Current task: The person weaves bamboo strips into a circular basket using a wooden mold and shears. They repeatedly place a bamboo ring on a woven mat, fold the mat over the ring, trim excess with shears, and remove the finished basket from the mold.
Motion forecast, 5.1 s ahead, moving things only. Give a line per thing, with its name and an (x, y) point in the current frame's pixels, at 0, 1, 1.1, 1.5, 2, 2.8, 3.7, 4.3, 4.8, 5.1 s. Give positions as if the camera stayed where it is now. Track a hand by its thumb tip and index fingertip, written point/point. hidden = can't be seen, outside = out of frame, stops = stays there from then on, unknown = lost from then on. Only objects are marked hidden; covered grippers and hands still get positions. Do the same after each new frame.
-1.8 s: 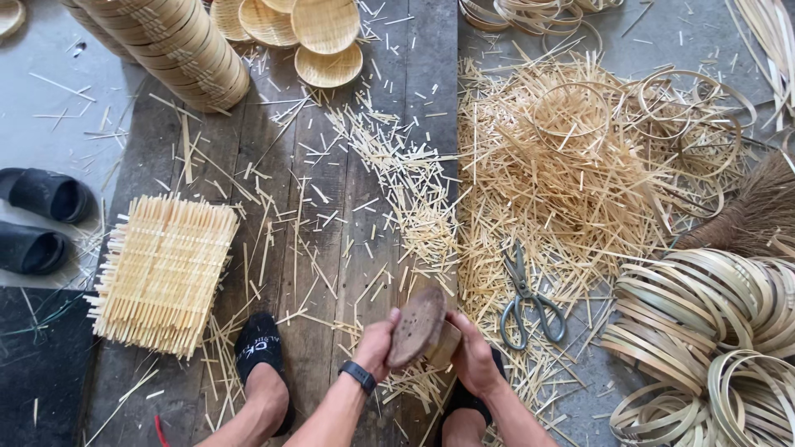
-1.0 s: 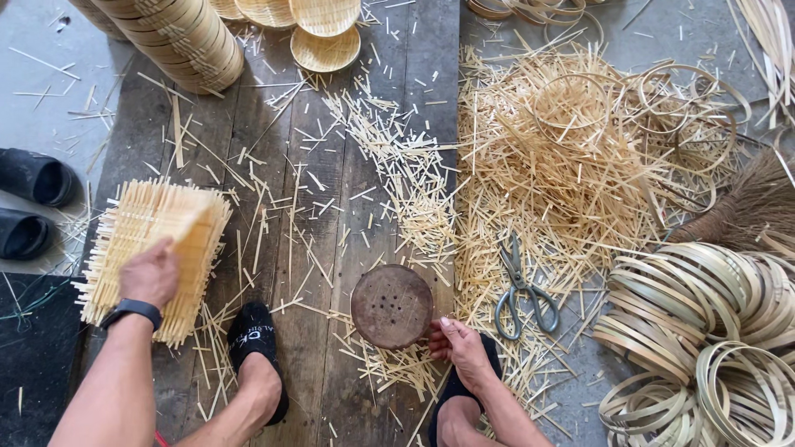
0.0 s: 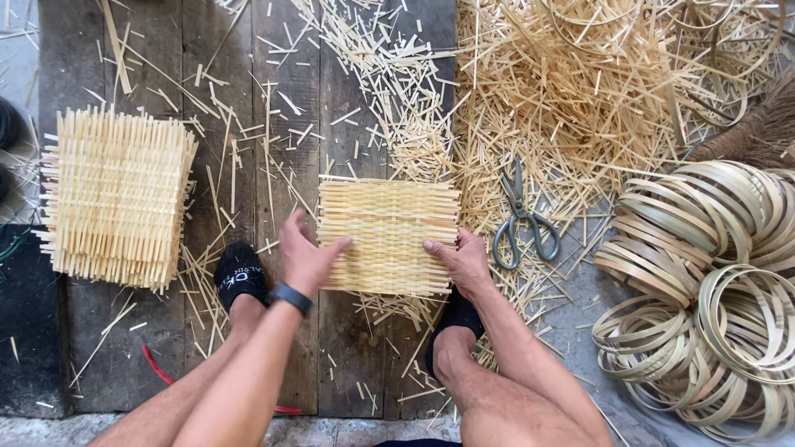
bamboo ring: hidden (788, 342) (794, 341) outside (507, 223) (470, 376) (430, 278) (404, 235) (399, 223) (398, 221)
left hand: (347, 245)/(323, 220) (306, 218)/(286, 206) (305, 215)/(283, 203) (393, 221)/(393, 211) (411, 243)/(440, 251) (396, 211)/(408, 292) (375, 204)/(361, 237) (347, 188)/(354, 208) (355, 218)/(353, 208) (354, 214)/(351, 208)
right hand: (425, 244)/(430, 229) (729, 358)/(746, 358) (730, 359)/(742, 363) outside (575, 349)/(631, 302) (441, 303)/(430, 295) (502, 225)/(504, 273) (476, 220)/(467, 231) (441, 216)/(445, 207) (441, 216)/(446, 207)

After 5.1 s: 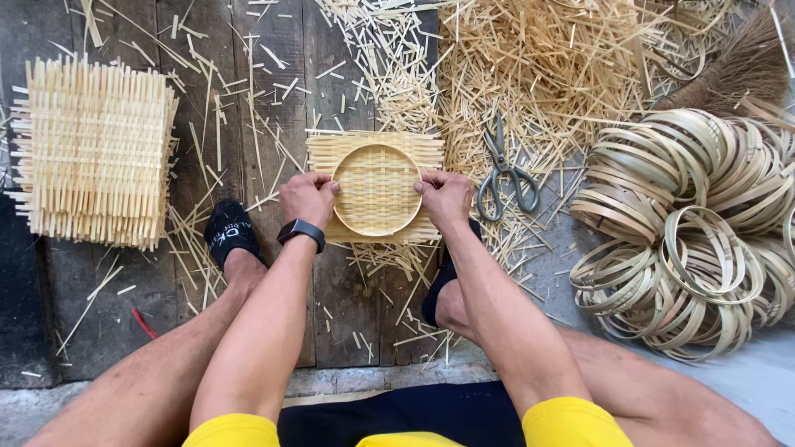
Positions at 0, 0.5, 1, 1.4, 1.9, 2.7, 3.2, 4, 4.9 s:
woven bamboo mat: (375, 186) (375, 186) (375, 186) (375, 186) (403, 191) (403, 193) (399, 187) (374, 212) (382, 180)
bamboo ring: (376, 190) (381, 197) (384, 204) (383, 200) (396, 206) (396, 205) (390, 201) (374, 212) (378, 183)
metal shears: (503, 170) (503, 170) (503, 170) (503, 170) (503, 170) (503, 170) (503, 170) (503, 170) (488, 191)
left hand: (332, 183)/(328, 177) (337, 189)/(332, 185) (339, 195)/(335, 190) (342, 193)/(337, 188) (387, 160)/(389, 154) (382, 160)/(384, 159) (378, 157)/(382, 158) (383, 172)/(374, 165) (405, 211)/(385, 157)
right hand: (418, 185)/(423, 176) (424, 192)/(429, 188) (425, 196)/(432, 190) (424, 195)/(429, 189) (361, 258)/(361, 198) (366, 236)/(362, 201) (370, 237)/(365, 198) (439, 172)/(435, 162) (489, 221)/(503, 206)

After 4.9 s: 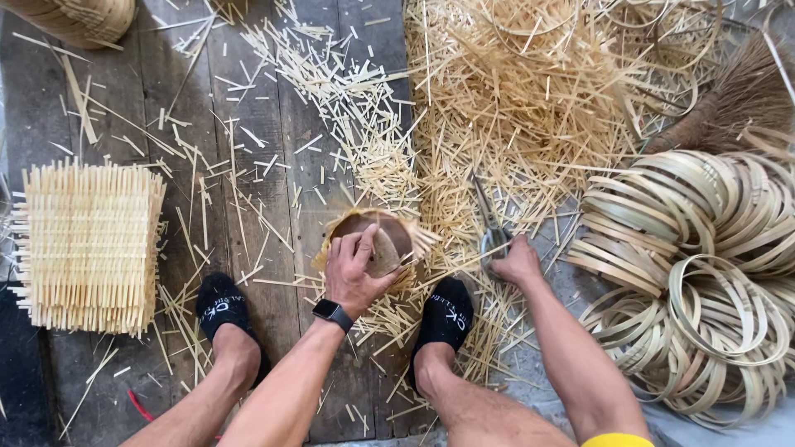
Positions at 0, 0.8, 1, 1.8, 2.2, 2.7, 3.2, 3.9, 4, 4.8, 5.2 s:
round wooden mold: (373, 246) (384, 246) (390, 248) (378, 252) (389, 249) (392, 256) (389, 255) (386, 254) (388, 255) (392, 255) (392, 262)
woven bamboo mat: (373, 246) (385, 247) (391, 246) (378, 246) (386, 247) (388, 252) (386, 250) (386, 249) hidden hidden hidden
bamboo ring: (370, 248) (382, 249) (388, 248) (378, 252) (389, 249) (392, 256) (389, 255) (386, 254) (388, 255) (391, 255) (392, 262)
metal shears: (493, 232) (454, 240) (447, 233) (450, 235) (447, 230) (443, 233) (440, 233) (450, 239) (447, 240) (449, 233) (490, 213)
left hand: (399, 273)/(374, 223) (401, 271)/(363, 221) (400, 275)/(376, 218) (402, 262)/(364, 222) (397, 270)/(370, 223) (384, 284)/(396, 229) (402, 279)/(379, 222) (407, 272)/(369, 225) (405, 276)/(377, 224) (390, 289)/(408, 237) (389, 245)/(374, 213)
right hand: (497, 263)/(512, 245) (475, 244)/(482, 242) (463, 246)/(481, 233) (462, 250)/(479, 232) (461, 246)/(480, 233) (464, 248)/(476, 235) (457, 251)/(475, 234) (458, 252)/(480, 238) (463, 248)/(477, 238) (463, 249)/(480, 232) (487, 236)/(505, 228)

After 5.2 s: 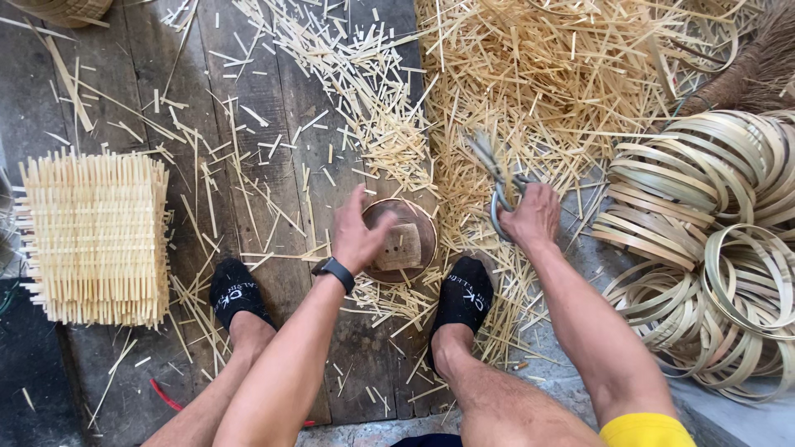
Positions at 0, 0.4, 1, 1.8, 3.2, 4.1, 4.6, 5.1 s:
round wooden mold: (399, 241) (407, 249) (401, 252) (389, 235) (421, 239) (455, 232) (462, 229) (440, 240)
woven bamboo mat: hidden hidden hidden hidden (428, 210) (350, 223) (344, 158) (255, 69)
bamboo ring: (399, 241) (407, 245) (401, 249) (389, 237) (423, 213) (348, 224) (342, 159) (254, 68)
metal shears: (503, 184) (518, 166) stops
left hand: (395, 224)/(378, 189) (408, 209)/(402, 202) (388, 197)/(380, 196) (364, 256)/(375, 251) (420, 230)/(397, 191) (307, 189)/(310, 208) (337, 206)/(343, 193) (281, 123)/(269, 101)
right hand: (498, 207)/(518, 198) (433, 234)/(437, 230) (429, 233)/(440, 227) (430, 245)/(428, 245) (406, 257)/(440, 219) (474, 249)/(479, 219) (488, 251)/(490, 213) (468, 263)/(459, 236)

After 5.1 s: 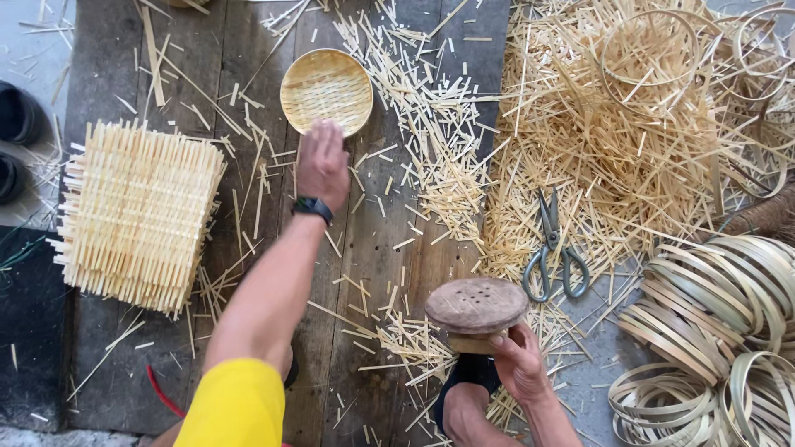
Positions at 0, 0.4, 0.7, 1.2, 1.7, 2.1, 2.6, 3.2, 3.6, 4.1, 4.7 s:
round wooden mold: (477, 309) (430, 274) (426, 275) (420, 269) hidden hidden hidden hidden hidden hidden hidden
woven bamboo mat: (139, 214) (139, 214) (139, 214) (152, 145) (421, 270) (412, 269) (413, 257) stops
bamboo ring: hidden hidden hidden hidden hidden hidden outside (782, 420) (782, 415) (648, 371) (661, 403)
pale curved bamboo strip: hidden hidden hidden hidden hidden hidden hidden hidden hidden (703, 400) (656, 420)
left hand: (346, 154)/(342, 132) (389, 249)/(388, 244) (227, 213)/(166, 187) (192, 233)/(184, 203) (380, 284)/(353, 249) (365, 271)/(358, 252) (541, 343)/(554, 320) (555, 357)/(564, 342) (552, 354)/(558, 337) (608, 321)/(614, 326) (597, 354)/(609, 345)
right hand: (499, 339)/(491, 306) (462, 280)/(452, 274) (455, 290)/(447, 292) (489, 275)/(467, 273) (455, 283)/(463, 264) (457, 282)/(469, 273) (750, 421)/(787, 431) (720, 427)/(731, 422) (713, 409)/(725, 412) (606, 420)/(618, 427) (727, 412)/(749, 410)

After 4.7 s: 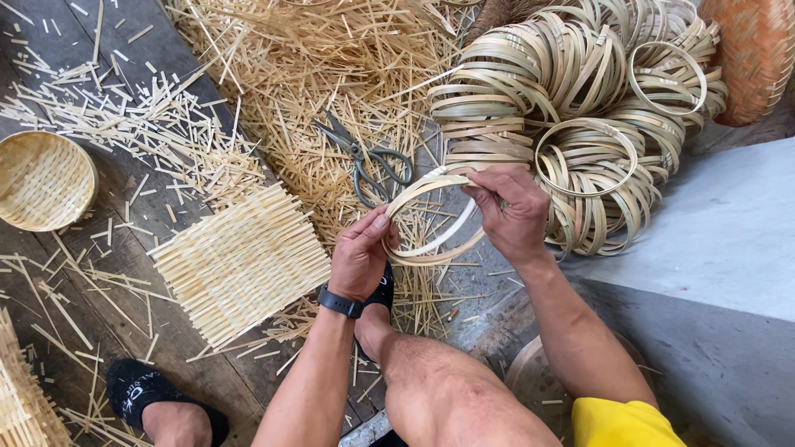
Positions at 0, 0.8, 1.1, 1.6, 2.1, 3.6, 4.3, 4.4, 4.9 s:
bamboo ring: (437, 217) (438, 212) (404, 180) (301, 310) (268, 317) (214, 273) (228, 269) (228, 270) (236, 268)
pale curved bamboo strip: (445, 231) (434, 232) (417, 260) (383, 321) stops
left hand: (382, 221)/(391, 206) (386, 217)/(383, 204) (341, 232)/(350, 212) (207, 238)/(262, 281) (141, 254)/(195, 294) (152, 292)/(146, 290) (186, 293)/(177, 286) (189, 291)/(178, 286) (197, 290)/(186, 287)
right hand: (467, 186)/(472, 174) (451, 205)/(455, 190) (368, 273)/(372, 225) (265, 300)/(240, 287) (179, 291)/(181, 275) (254, 237)/(256, 230) (264, 237)/(265, 231) stops

